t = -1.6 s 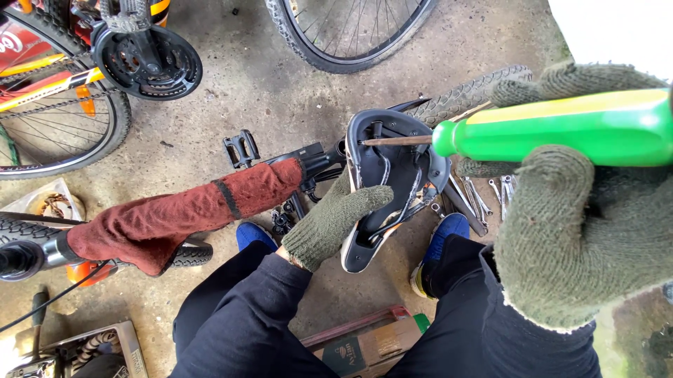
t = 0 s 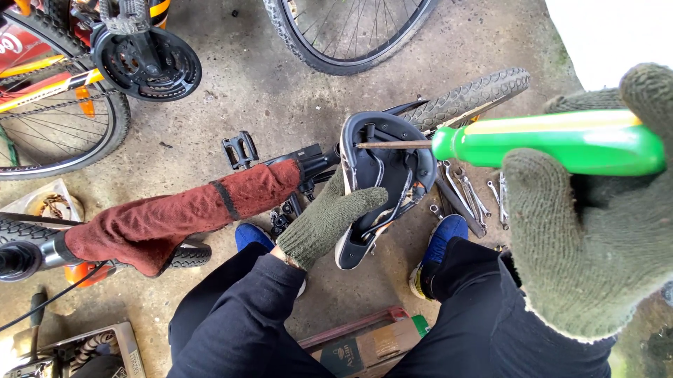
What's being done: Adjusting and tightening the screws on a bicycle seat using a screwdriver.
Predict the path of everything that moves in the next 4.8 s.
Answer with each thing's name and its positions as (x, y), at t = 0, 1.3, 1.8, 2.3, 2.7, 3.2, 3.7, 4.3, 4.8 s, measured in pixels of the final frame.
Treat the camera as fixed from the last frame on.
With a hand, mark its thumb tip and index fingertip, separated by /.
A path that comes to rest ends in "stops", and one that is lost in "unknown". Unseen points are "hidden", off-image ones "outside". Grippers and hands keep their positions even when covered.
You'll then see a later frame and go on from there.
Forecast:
green and yellow screwdriver: hidden hidden hidden (481, 155) (473, 154) hidden hidden (421, 249) (407, 292)
black bicycle seat: (385, 187) (382, 189) (381, 188) (380, 187) (378, 190) (372, 187) (355, 178) (327, 214) (332, 236)
left hand: (385, 194)/(372, 166) (378, 198)/(369, 172) (375, 201)/(375, 174) (372, 200)/(374, 171) (377, 193)/(368, 170) (372, 189)/(363, 168) (364, 189)/(353, 157) (327, 246)/(329, 184) (332, 282)/(333, 201)

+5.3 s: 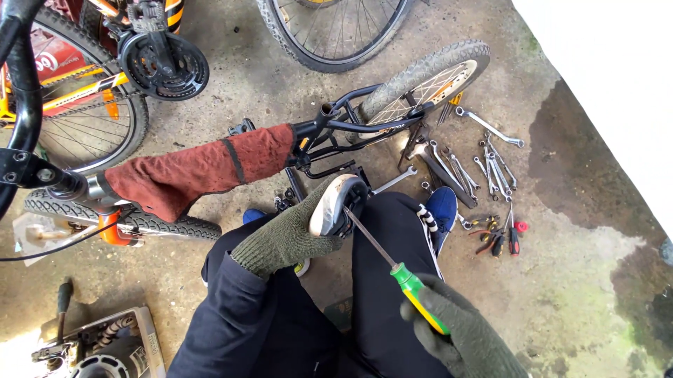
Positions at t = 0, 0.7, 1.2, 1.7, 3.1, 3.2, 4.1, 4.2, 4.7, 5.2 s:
green and yellow screwdriver: (402, 274) (411, 269) (417, 263) (422, 259) (394, 221) (395, 218) (385, 208) (385, 203) (385, 195) (379, 197)
black bicycle seat: (336, 208) (342, 208) (346, 205) (343, 204) (361, 226) stops
left hand: (335, 248)/(343, 180) (345, 240)/(345, 174) (349, 238)/(348, 174) (350, 233)/(350, 169) (344, 213)/(348, 175) (344, 212)/(348, 174) (346, 209)/(351, 174) stops
right hand: (428, 297)/(413, 282) (446, 286)/(428, 275) (437, 295)/(431, 269) (453, 300)/(484, 270) (404, 244)/(425, 204) (414, 242)/(428, 188) (388, 217)/(404, 191) (401, 218)/(410, 180) (408, 208)/(418, 163) (397, 215)/(396, 169)

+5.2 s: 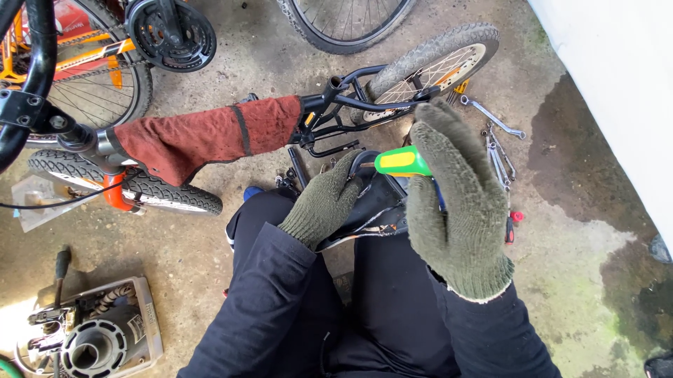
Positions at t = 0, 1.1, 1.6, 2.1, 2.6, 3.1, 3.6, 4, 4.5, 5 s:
green and yellow screwdriver: (397, 162) (383, 151) (378, 141) (386, 149) (375, 154) (385, 137) (369, 125) (359, 124) (366, 136) (373, 117)
right hand: (414, 182)/(418, 131) (389, 161)/(398, 114) (383, 148)/(381, 103) (396, 148)/(405, 103) (377, 144)/(383, 115) (378, 144)/(393, 101) (352, 141)/(359, 95) (346, 134)/(340, 87) (370, 118)/(371, 84) (357, 126)/(371, 86)

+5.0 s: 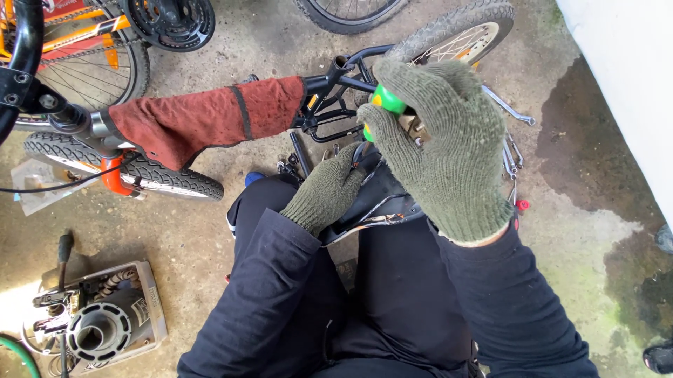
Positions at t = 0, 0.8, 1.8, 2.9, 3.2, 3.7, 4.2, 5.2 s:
green and yellow screwdriver: (382, 103) (367, 104) (355, 121) (362, 122) (365, 120) (361, 111) (380, 103) (377, 96)
left hand: (359, 173)/(365, 147) (363, 175)/(364, 146) (363, 176)/(363, 154) (363, 177)/(363, 161) (364, 176)/(360, 160) (365, 178)/(365, 159) (363, 178)/(364, 161) (363, 178)/(369, 156)
right hand: (363, 113)/(380, 68) (350, 114)/(346, 74) (365, 129)/(351, 83) (369, 130)/(351, 88) (344, 132)/(358, 81) (351, 123)/(340, 86) (356, 105)/(377, 68) (340, 102)/(370, 75)

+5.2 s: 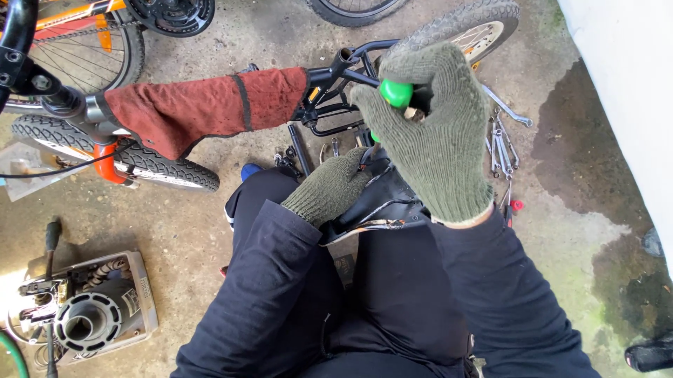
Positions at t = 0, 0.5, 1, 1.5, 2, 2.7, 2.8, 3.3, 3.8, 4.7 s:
green and yellow screwdriver: (393, 97) (358, 132) (376, 125) (380, 113) (439, 159) (434, 165) (432, 167) (430, 164) (418, 177) (429, 166)
black bicycle seat: (376, 200) (382, 200) (386, 199) (374, 205) (367, 221) (361, 232) stops
left hand: (365, 177)/(372, 155) (368, 179)/(373, 155) (373, 177)/(371, 161) (368, 178)/(377, 158) (371, 193)/(381, 178) (370, 227)/(354, 205) (369, 230)/(353, 208) (367, 224)/(350, 212) (364, 220)/(352, 214) (361, 213)/(348, 213)
right hand: (353, 101)/(388, 75) (335, 94)/(314, 83) (366, 96)/(350, 87) (394, 33)/(374, 52) (450, 145)/(466, 94) (446, 166)/(460, 117) (448, 169)/(461, 117) (413, 168)/(459, 120) (411, 184)/(437, 142) (453, 155)/(481, 129)

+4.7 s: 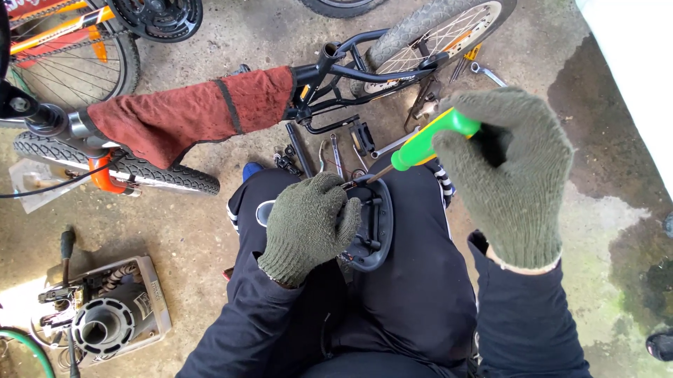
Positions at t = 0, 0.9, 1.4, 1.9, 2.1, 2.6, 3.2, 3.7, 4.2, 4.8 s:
green and yellow screwdriver: (415, 150) (404, 156) (402, 149) (408, 139) (408, 150) (404, 151) (465, 142) (435, 150) (435, 158) (441, 166)
left hand: (356, 203)/(344, 204) (352, 203)/(343, 202) (351, 202)/(343, 202) (350, 202)/(343, 201) (351, 203)/(345, 202) (350, 200)/(341, 202) (353, 197)/(346, 198) (356, 189)/(347, 196) stops
right hand: (439, 137)/(463, 109) (420, 130)/(429, 109) (420, 136)/(407, 91) (388, 133)/(407, 101) (424, 145)/(422, 95) (380, 158)/(410, 116) (490, 113)/(556, 54) (459, 131)/(505, 89) (457, 143)/(507, 105) (465, 151)/(508, 122)

